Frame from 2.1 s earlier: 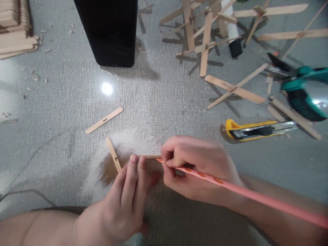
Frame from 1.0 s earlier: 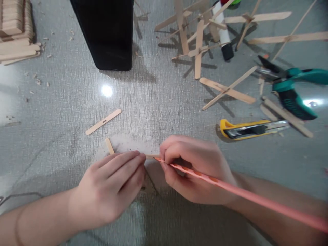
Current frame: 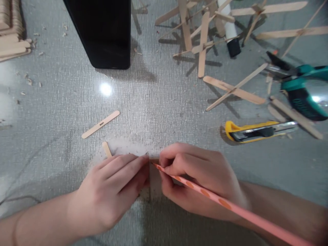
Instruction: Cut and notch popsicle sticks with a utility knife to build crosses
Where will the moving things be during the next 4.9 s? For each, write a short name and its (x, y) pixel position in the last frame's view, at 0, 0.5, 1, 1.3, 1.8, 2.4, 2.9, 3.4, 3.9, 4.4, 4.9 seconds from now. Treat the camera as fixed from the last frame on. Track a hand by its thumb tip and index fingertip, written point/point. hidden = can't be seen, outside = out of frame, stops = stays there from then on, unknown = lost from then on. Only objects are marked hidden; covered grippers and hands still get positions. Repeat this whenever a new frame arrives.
pink pencil with orange spots: (236, 210) (233, 207) (231, 205) (232, 205) (233, 206) (238, 206) (238, 205) (244, 206) stops
small clear plastic set square: (145, 186) (146, 186) (146, 186) (145, 186) (146, 187) (146, 187) (150, 188) (152, 187) stops
left hand: (139, 181)/(145, 176) (138, 179)/(147, 175) (140, 179)/(147, 175) (140, 180)/(147, 175) (140, 180)/(146, 174) (139, 180)/(145, 175) (148, 177)/(154, 172) (149, 180)/(153, 173) (150, 180)/(155, 175) stops
right hand: (165, 168)/(172, 183) (165, 168)/(173, 184) (164, 167)/(173, 183) (164, 166)/(172, 182) (164, 164)/(171, 182) (167, 165)/(179, 181) (169, 165)/(180, 182) (170, 165)/(179, 181) stops

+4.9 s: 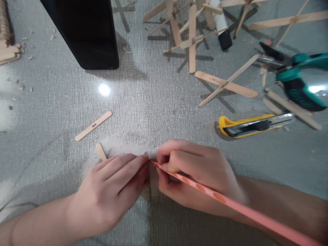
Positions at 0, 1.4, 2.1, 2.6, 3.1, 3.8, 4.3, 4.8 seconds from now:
pink pencil with orange spots: (234, 204) (234, 204) (243, 191) (241, 184) (237, 180) (228, 178) (227, 183) (228, 188)
small clear plastic set square: (146, 188) (144, 187) (146, 174) (147, 173) stops
left hand: (142, 181)/(149, 175) (136, 178)/(143, 172) (139, 183)/(140, 171) (139, 183)/(141, 172) (137, 181)/(139, 175) stops
right hand: (163, 164)/(170, 181) (161, 169)/(167, 182) (163, 168)/(169, 177) (163, 167)/(170, 176) (162, 166)/(171, 176) (162, 163)/(167, 172) (162, 163)/(171, 173) (161, 163)/(174, 176)

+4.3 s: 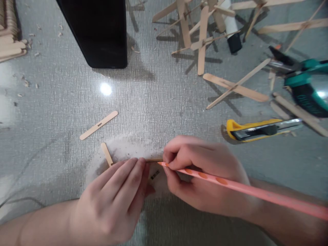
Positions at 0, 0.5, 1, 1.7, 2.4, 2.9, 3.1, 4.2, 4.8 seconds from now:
pink pencil with orange spots: (241, 187) (241, 193) (246, 196) (244, 196) (239, 199) (238, 195) (238, 196) (240, 197) (241, 195)
right hand: (169, 164)/(180, 176) (168, 165)/(183, 179) (168, 166)/(182, 180) (169, 166)/(181, 181) (166, 164)/(177, 181) (167, 166)/(179, 180) (166, 166)/(177, 182) (166, 164)/(175, 180) (165, 164)/(174, 177)

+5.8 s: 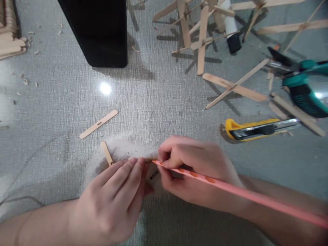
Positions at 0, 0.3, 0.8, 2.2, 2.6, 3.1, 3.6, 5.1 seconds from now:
pink pencil with orange spots: (240, 192) (240, 191) (240, 193) (240, 190) (240, 191) (242, 188) (254, 193) (244, 208)
small clear plastic set square: (151, 172) (151, 172) (151, 172) (151, 172) (151, 172) (151, 171) (145, 162) (145, 157)
left hand: (143, 184)/(144, 178) (144, 184)/(144, 178) (143, 183)/(144, 178) (143, 183)/(144, 178) (144, 184)/(144, 178) (143, 184)/(144, 178) (138, 182)/(146, 174) (137, 177)/(149, 166)
right hand: (164, 163)/(174, 176) (166, 163)/(178, 177) (166, 165)/(177, 178) (167, 163)/(179, 176) (167, 163)/(178, 175) (166, 164)/(178, 175) (166, 166)/(173, 175) (168, 170)/(173, 184)

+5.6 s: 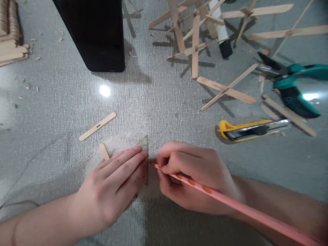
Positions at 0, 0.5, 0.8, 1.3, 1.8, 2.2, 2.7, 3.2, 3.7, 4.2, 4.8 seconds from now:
pink pencil with orange spots: (237, 206) (237, 205) (238, 204) (240, 205) (240, 204) (239, 203) (239, 201) (238, 200) (240, 206) (243, 206) (240, 202)
right hand: (164, 170)/(170, 181) (164, 169)/(170, 182) (164, 168)/(170, 181) (163, 167)/(170, 181) (162, 163)/(169, 178) (163, 164)/(169, 177) (162, 163)/(169, 178) (162, 164)/(169, 178) (165, 168)/(174, 183) (164, 165)/(171, 180) (164, 164)/(171, 178)

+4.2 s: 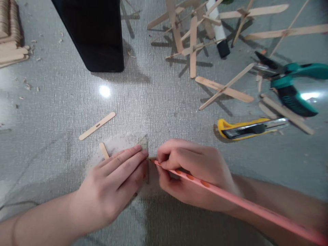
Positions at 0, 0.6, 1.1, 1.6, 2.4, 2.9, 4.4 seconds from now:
pink pencil with orange spots: (239, 202) (236, 198) (235, 197) (233, 196) (235, 195) (244, 194) (141, 134)
small clear plastic set square: (143, 158) (144, 158) (144, 158) (144, 157) (144, 157) (131, 143) (110, 148)
left hand: (137, 176)/(147, 167) (137, 176)/(147, 167) (136, 177)/(148, 166) (138, 177)/(147, 167) (138, 177)/(147, 167) (135, 170)/(136, 163) (132, 173)/(133, 156)
right hand: (163, 164)/(170, 177) (163, 162)/(169, 176) (163, 161)/(170, 175) (162, 162)/(169, 176) (162, 162)/(170, 176) (165, 168)/(174, 179) (196, 141)/(204, 123)

